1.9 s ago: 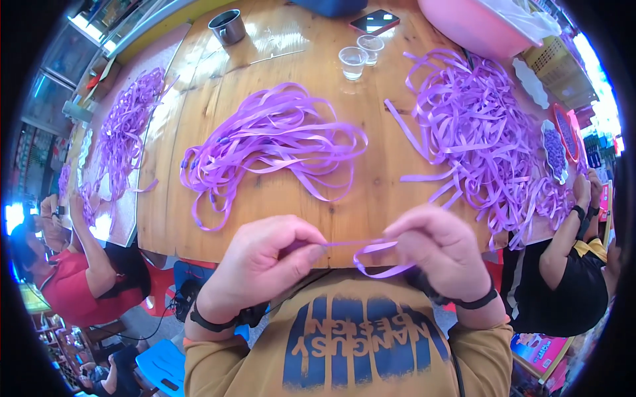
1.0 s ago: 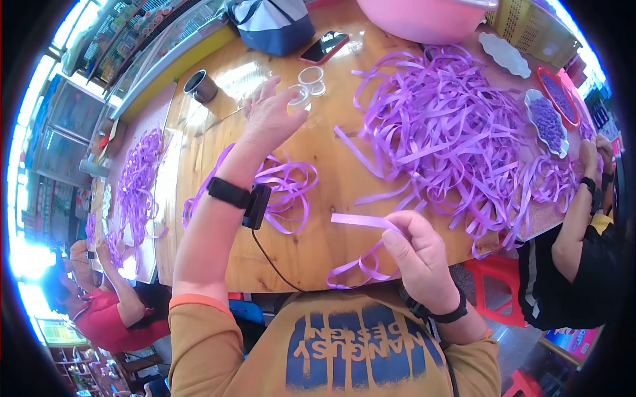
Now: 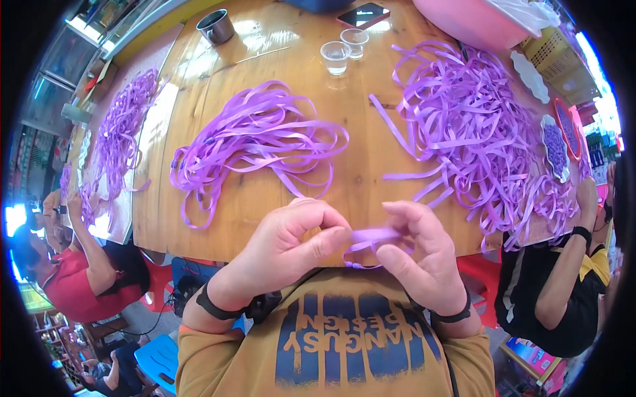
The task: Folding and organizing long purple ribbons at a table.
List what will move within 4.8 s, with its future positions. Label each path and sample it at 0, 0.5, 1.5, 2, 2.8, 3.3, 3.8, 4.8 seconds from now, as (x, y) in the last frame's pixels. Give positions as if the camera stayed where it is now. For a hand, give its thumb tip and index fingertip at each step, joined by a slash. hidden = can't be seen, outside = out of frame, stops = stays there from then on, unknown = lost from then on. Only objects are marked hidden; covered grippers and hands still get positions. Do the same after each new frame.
purple ribbon with small clasps: (374, 240) (365, 240) (364, 243) (384, 228) (365, 239) (369, 234) stops
left hand: (343, 236)/(339, 238) (333, 264)/(327, 260) (335, 266)/(330, 266) (332, 241)/(333, 237) (345, 267)/(340, 265) (350, 259)/(354, 262) (352, 272)/(352, 261) (357, 265)/(367, 256)
right hand: (388, 245)/(387, 211) (348, 268)/(346, 256) (354, 262)/(352, 254) (344, 255)/(341, 247) (355, 268)/(351, 260) (363, 263)/(357, 259) (365, 265)/(361, 261) (373, 260)/(377, 258)

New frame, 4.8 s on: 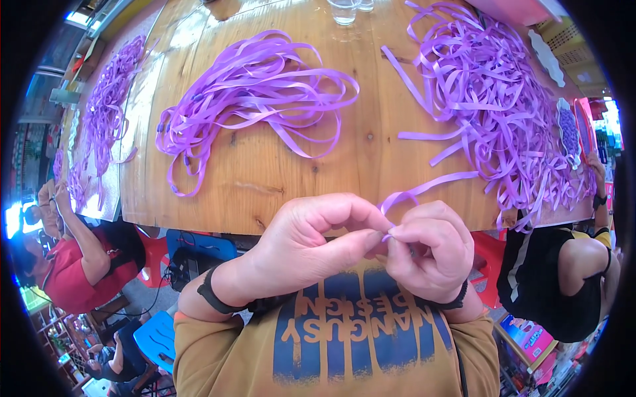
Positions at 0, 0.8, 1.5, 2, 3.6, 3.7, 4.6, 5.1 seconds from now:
purple ribbon with small clasps: (392, 202) (386, 206) (390, 207) (381, 212) (341, 222) (341, 224) (359, 247) (357, 236)
left hand: (373, 239)/(385, 227) (350, 228)/(355, 221) (354, 242)/(357, 231) (344, 254)/(343, 243) (332, 228)/(331, 219) (332, 228)/(330, 220) (350, 241)/(353, 240) (355, 253)/(357, 234)
right hand: (390, 232)/(398, 230) (372, 240)/(383, 224) (380, 242)/(387, 233) (368, 258)/(374, 230) (345, 239)/(349, 226) (347, 239)/(351, 227) (364, 247)/(363, 236) (369, 238)/(366, 231)

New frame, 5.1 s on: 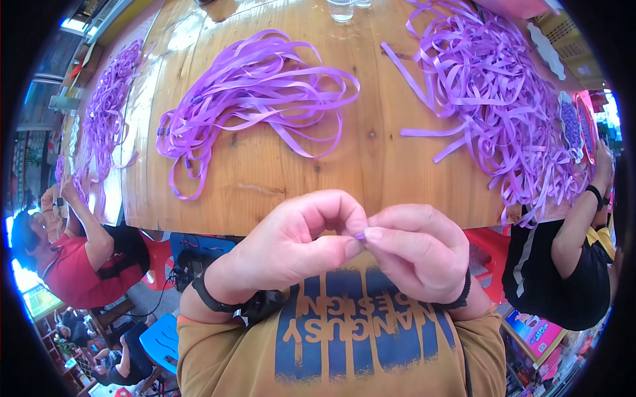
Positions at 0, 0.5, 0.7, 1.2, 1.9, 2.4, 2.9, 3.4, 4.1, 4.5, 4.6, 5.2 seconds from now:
purple ribbon with small clasps: (361, 236) (378, 235) (381, 239) (368, 235) (369, 242) (365, 249) (382, 250) (466, 206) (403, 185) (344, 215) (372, 198) (358, 209)
left hand: (359, 253)/(360, 234) (358, 236)/(369, 224) (362, 234)/(375, 221) (346, 235)/(353, 232) (343, 243)/(365, 226) (338, 255)/(349, 245) (360, 267)/(366, 254) (344, 244)/(351, 240) (222, 214)/(227, 211) (313, 248)/(320, 241) (318, 252)/(325, 248) (282, 244)/(288, 239)
right hand: (373, 237)/(370, 232) (382, 228)/(386, 221) (383, 233)/(388, 224) (370, 240)/(376, 233) (373, 247)/(379, 242) (379, 260)/(389, 255) (401, 267)/(405, 259) unknown

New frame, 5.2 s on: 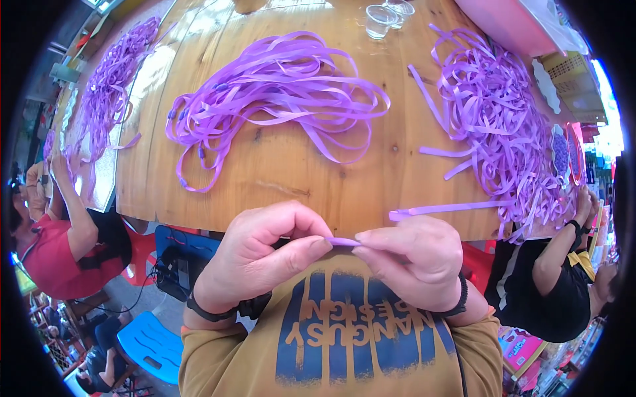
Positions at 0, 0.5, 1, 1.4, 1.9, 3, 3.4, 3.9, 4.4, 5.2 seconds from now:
purple ribbon with small clasps: (397, 214) (394, 215) (390, 216) (391, 215) (405, 216) stops
left hand: (322, 244)/(325, 240) (337, 256)/(348, 239) (338, 245)/(342, 234) (338, 254)/(325, 245) (347, 247)/(351, 239) (357, 260)/(368, 253) (378, 256)/(380, 263) (379, 266)/(380, 253) (378, 255)/(388, 249) (378, 244)/(383, 238)
right hand: (360, 253)/(364, 243) (362, 253)/(363, 246) (364, 252)/(375, 246) (368, 259)/(372, 251) (350, 250)/(352, 245) (382, 252)/(388, 247) (388, 264)/(393, 259) (395, 263)/(394, 260) (392, 249)/(405, 249) (399, 245)/(404, 241)

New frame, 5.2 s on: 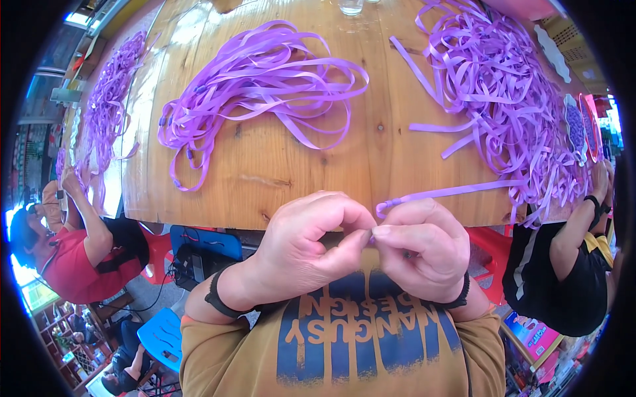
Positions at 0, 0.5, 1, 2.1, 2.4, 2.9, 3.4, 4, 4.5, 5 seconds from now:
purple ribbon with small clasps: (388, 205) (392, 210) (395, 214) (337, 192) (376, 215) (376, 224) (285, 190) (328, 213) (356, 207) (350, 229)
left hand: (357, 235)/(361, 228) (336, 233)/(339, 226) (335, 246)/(349, 236) (192, 166)/(205, 168) (316, 208)/(316, 170) (310, 225)/(316, 211) (102, 212)/(109, 203) (106, 208)/(113, 211) (132, 203)/(137, 210) (128, 201)/(132, 201)
right hand: (383, 235)/(381, 232) (370, 245)/(377, 236) (364, 250)/(366, 245) (433, 227)/(429, 212) (415, 242)/(407, 234) (457, 225)/(449, 233) (584, 185)/(574, 177) (588, 182)/(583, 195) (575, 210)/(550, 196) (561, 221)/(543, 206)

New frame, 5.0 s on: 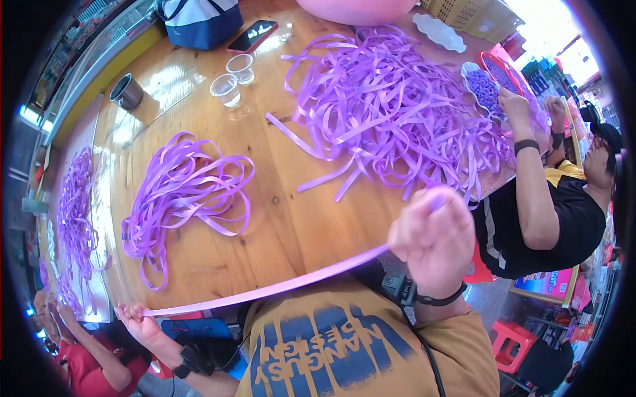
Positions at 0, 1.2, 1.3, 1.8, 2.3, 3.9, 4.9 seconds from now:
purple ribbon with small clasps: (283, 286) (250, 269) (246, 270) (246, 242) (247, 236) (258, 231) (188, 188)
left hand: (117, 304)/(120, 304) (115, 304)/(118, 301) (114, 301)/(117, 297) (239, 287)/(237, 272) (262, 296)/(270, 282) (278, 312)/(279, 303) (122, 221)/(121, 213)
right hand: (443, 213)/(413, 211) (481, 165)/(470, 157) (483, 162)/(474, 158) (294, 282)/(287, 267) (280, 301)/(276, 287) (288, 315)/(298, 305) (366, 220)/(359, 189)

